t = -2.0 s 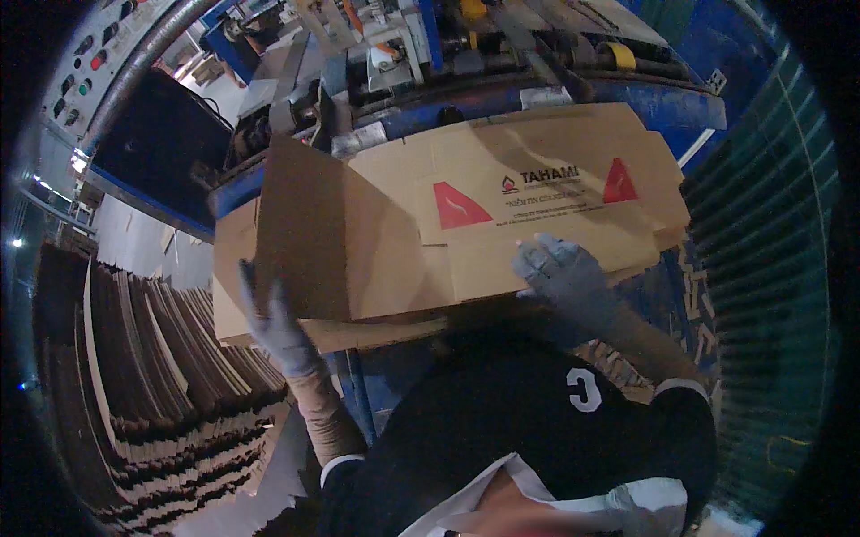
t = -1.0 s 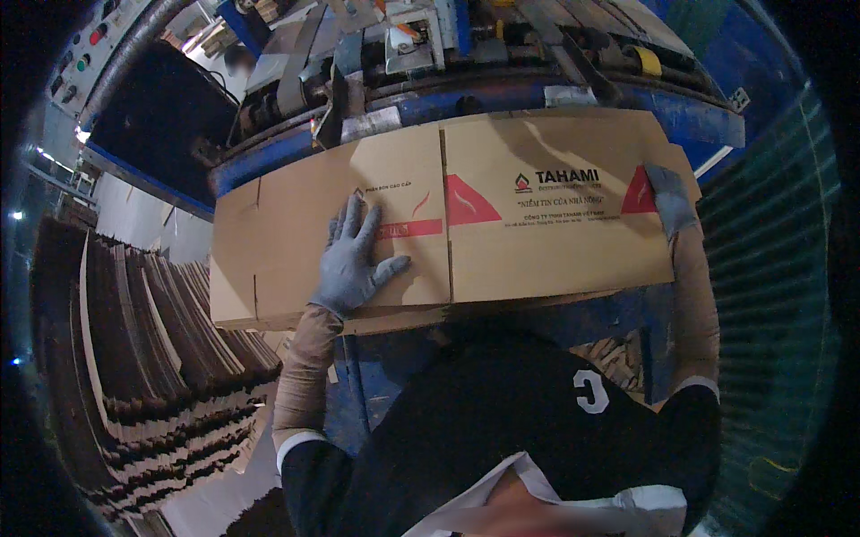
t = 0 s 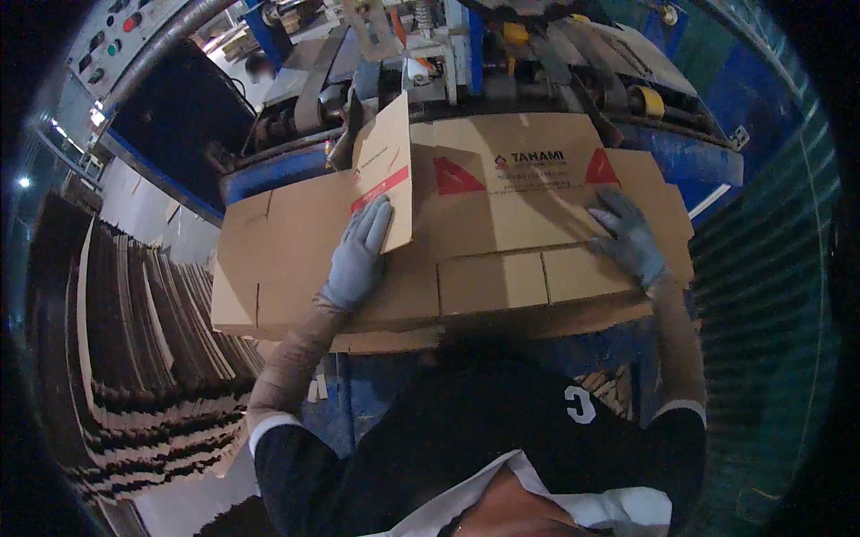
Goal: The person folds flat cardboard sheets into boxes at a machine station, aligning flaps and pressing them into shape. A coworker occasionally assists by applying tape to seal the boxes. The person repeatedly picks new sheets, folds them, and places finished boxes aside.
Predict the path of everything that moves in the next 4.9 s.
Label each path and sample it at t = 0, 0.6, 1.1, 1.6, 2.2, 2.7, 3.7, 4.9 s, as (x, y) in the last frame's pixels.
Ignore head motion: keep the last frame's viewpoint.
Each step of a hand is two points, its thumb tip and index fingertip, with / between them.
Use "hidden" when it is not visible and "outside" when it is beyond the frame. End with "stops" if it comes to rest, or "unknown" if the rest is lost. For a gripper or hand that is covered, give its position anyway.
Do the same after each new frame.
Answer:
brown printed cardboard box blank: (484, 181) (497, 92) hidden hidden hidden hidden hidden hidden
brown printed cardboard box blank: (450, 279) (450, 279) (439, 237) (456, 231) (485, 262) (486, 243) hidden hidden
brown printed cardboard box blank: hidden hidden hidden hidden hidden (281, 266) (468, 239) (495, 264)
left hand: (375, 247)/(384, 206) (355, 198)/(314, 168) (262, 284)/(246, 281) (196, 272)/(211, 257) (337, 312)/(322, 277) (387, 300)/(408, 268) (252, 287)/(244, 305) (392, 324)/(418, 293)
right hand: (591, 244)/(594, 205) (633, 199)/(646, 181) (677, 250)/(687, 239) (707, 247)/(710, 242) (572, 326)/(555, 304) (560, 318)/(559, 263) (678, 274)/(699, 275) (523, 335)/(520, 299)

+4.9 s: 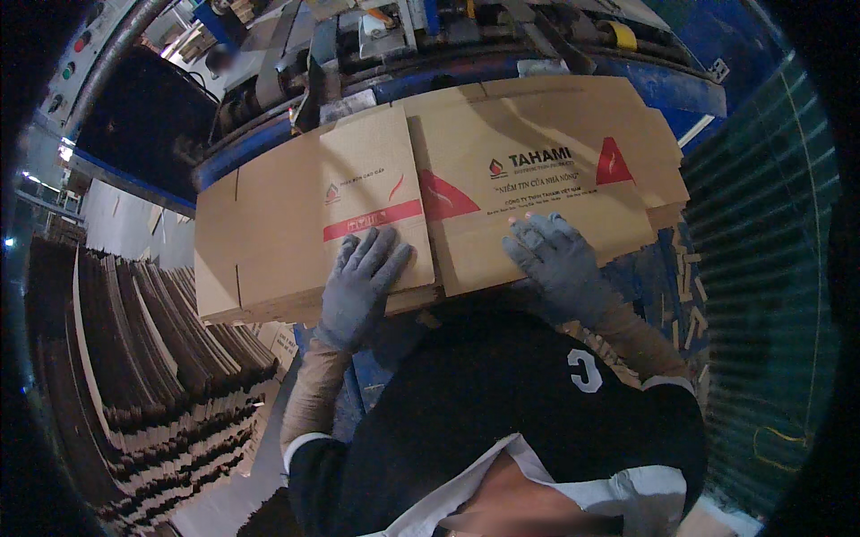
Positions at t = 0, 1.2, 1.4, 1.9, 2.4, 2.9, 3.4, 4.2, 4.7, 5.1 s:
brown printed cardboard box blank: (477, 201) (451, 115) (445, 97) (484, 8) hidden hidden hidden hidden hidden hidden
brown printed cardboard box blank: (262, 235) (262, 235) (262, 235) (262, 235) (452, 171) (426, 154) (423, 201) (451, 153) (454, 61) hidden
brown printed cardboard box blank: hidden hidden hidden hidden hidden hidden hidden (420, 250) (420, 250) (446, 187)
left hand: (380, 281)/(402, 244) (357, 181)/(366, 145) (360, 149)/(365, 115) (246, 204)/(208, 219) (204, 273)/(209, 279) (168, 258)/(176, 245) (293, 284)/(276, 256) (347, 224)/(358, 188) (351, 102)/(333, 72) (211, 285)/(213, 298)
right hand: (518, 275)/(509, 236) (522, 168)/(532, 116) (513, 142)/(520, 91) (584, 134)/(603, 112) (655, 179)/(691, 196) (679, 157)/(690, 149) (594, 236)/(593, 196) (582, 216)/(585, 158) (533, 90)/(536, 73) (686, 197)/(702, 189)

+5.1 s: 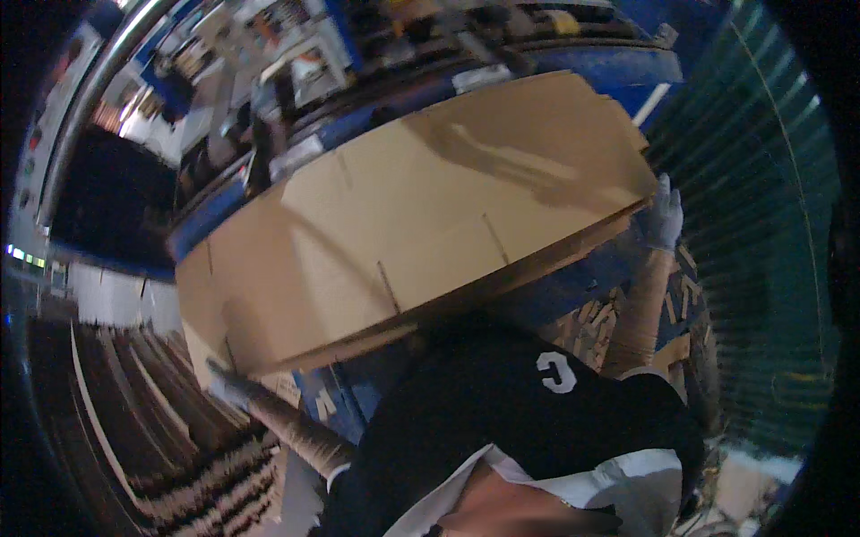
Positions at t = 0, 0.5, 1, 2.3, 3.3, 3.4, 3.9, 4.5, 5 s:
brown printed cardboard box blank: (403, 222) (383, 212) (384, 245) (375, 73) hidden hidden hidden hidden hidden
brown printed cardboard box blank: hidden hidden hidden (347, 229) (347, 229) (347, 229) (347, 229) (347, 229) (371, 222)
left hand: (203, 350)/(208, 361) (181, 348)/(180, 354) (252, 337)/(237, 317) (292, 148)/(266, 126) (242, 333)/(189, 179) (237, 324)/(180, 166) (250, 328)/(174, 148) (147, 414)/(76, 357) (252, 333)/(242, 348)
right hand: (653, 177)/(669, 165) (657, 129)/(663, 116) (565, 237)/(570, 196) (449, 100)/(447, 74) (485, 200)/(468, 167) (481, 194)/(463, 162) (491, 212)/(473, 175) (550, 192)/(540, 145) (609, 198)/(619, 189)

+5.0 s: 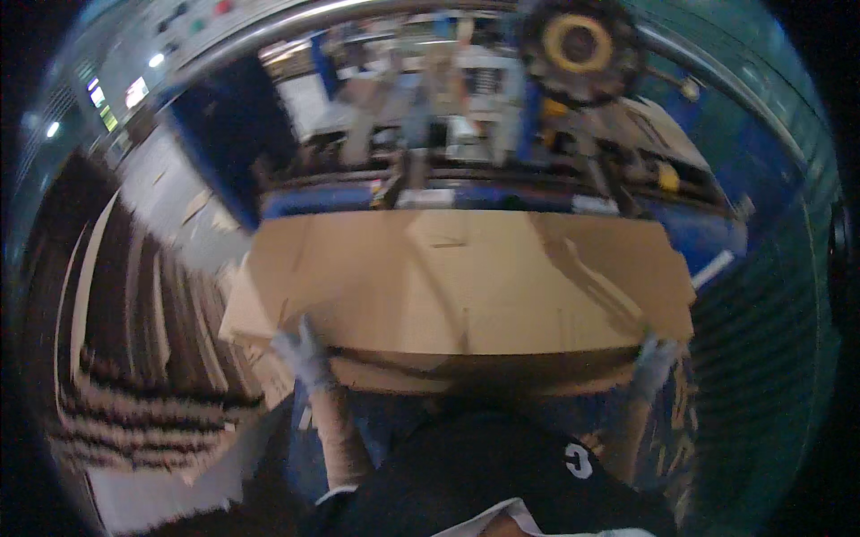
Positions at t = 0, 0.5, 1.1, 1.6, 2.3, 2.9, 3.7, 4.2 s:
brown printed cardboard box blank: (464, 282) (498, 284) (499, 304) (532, 313) (505, 206) hidden hidden hidden
brown printed cardboard box blank: hidden hidden hidden (336, 276) (336, 276) (498, 283) (518, 303) (535, 299)
left hand: (305, 317)/(281, 324) (245, 310)/(239, 327) (332, 338)/(324, 309) (417, 362)/(446, 334) (417, 212)/(423, 180) (270, 299)/(254, 315) (282, 321)/(280, 304) (421, 359)/(445, 332)
right hand: (649, 339)/(660, 334) (663, 310)/(689, 309) (600, 383)/(608, 354) (556, 389)/(551, 367) (545, 236)/(542, 220) (655, 320)/(685, 327) (703, 334)/(717, 311) (540, 389)/(541, 356)

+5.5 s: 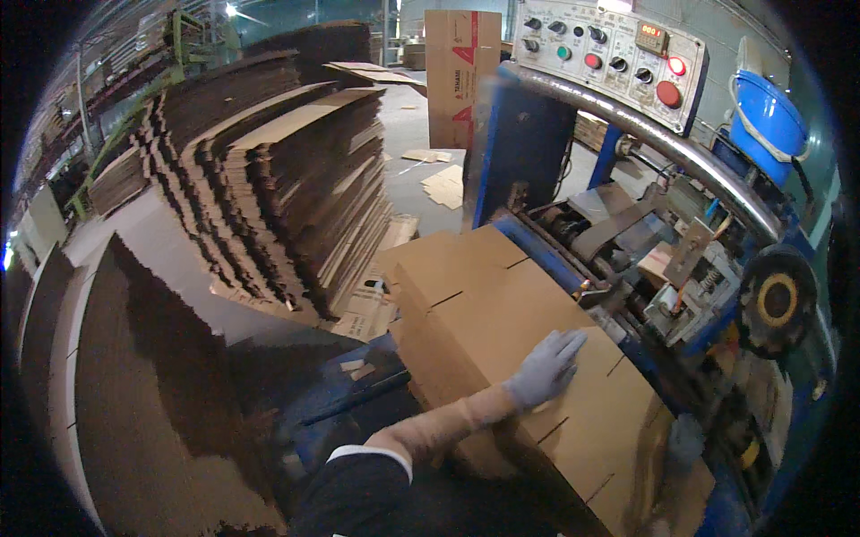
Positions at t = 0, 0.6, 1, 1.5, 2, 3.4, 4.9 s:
brown printed cardboard box blank: (461, 81) (461, 81) (461, 81) (331, 149) (244, 160) (546, 368) (572, 413)
left hand: (570, 367)/(578, 331) (292, 221)/(269, 211) (326, 197)/(304, 196) (398, 145)/(384, 150) (306, 213)/(303, 206) (445, 377)/(452, 362) (466, 395)/(475, 378)
right hand: (677, 424)/(685, 415) (514, 403)/(519, 389) (477, 378)/(490, 356) (475, 379)/(489, 357) (474, 367)/(489, 347) (588, 345)/(605, 321) (632, 533)/(646, 526)

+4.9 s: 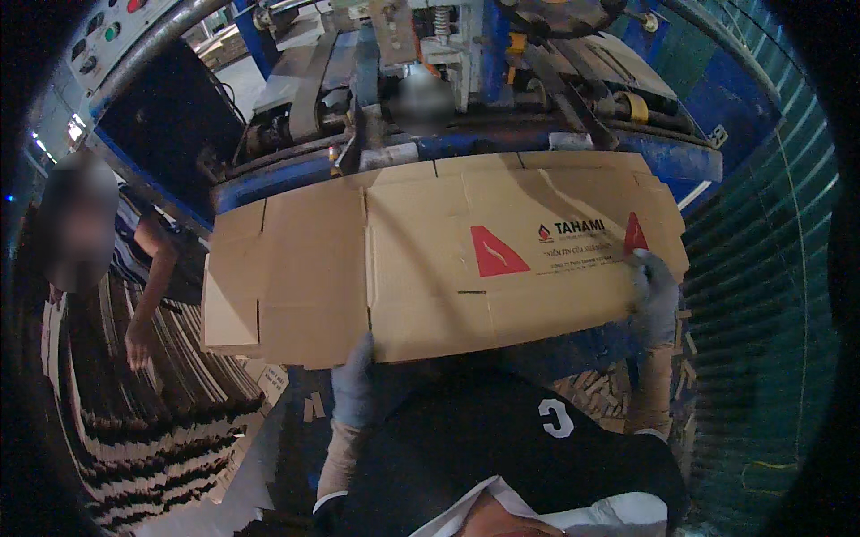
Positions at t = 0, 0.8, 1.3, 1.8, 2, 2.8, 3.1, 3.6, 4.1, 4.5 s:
brown printed cardboard box blank: (239, 275) (239, 275) (239, 275) (239, 275) (239, 275) (239, 275) (239, 275) (426, 226) (446, 244) (483, 270)
brown printed cardboard box blank: (457, 262) (463, 274) (522, 216) (551, 162) (543, 131) hidden hidden hidden hidden hidden
left hand: (372, 352)/(359, 332) (317, 341)/(319, 330) (355, 319)/(347, 289) (372, 225)/(383, 179) (379, 188)/(386, 147) (281, 284)/(244, 281) (269, 315)/(249, 319) (250, 302)/(225, 298) (208, 306)/(209, 292) (389, 340)/(403, 306)
right hand: (633, 267)/(636, 249) (444, 193)/(456, 188) (605, 325)/(612, 274) (581, 230)/(582, 191) (567, 195)/(569, 162) (658, 204)/(658, 202) (683, 271)/(692, 253) (662, 245)/(665, 224) (705, 230)/(711, 218) (545, 348)/(527, 328)

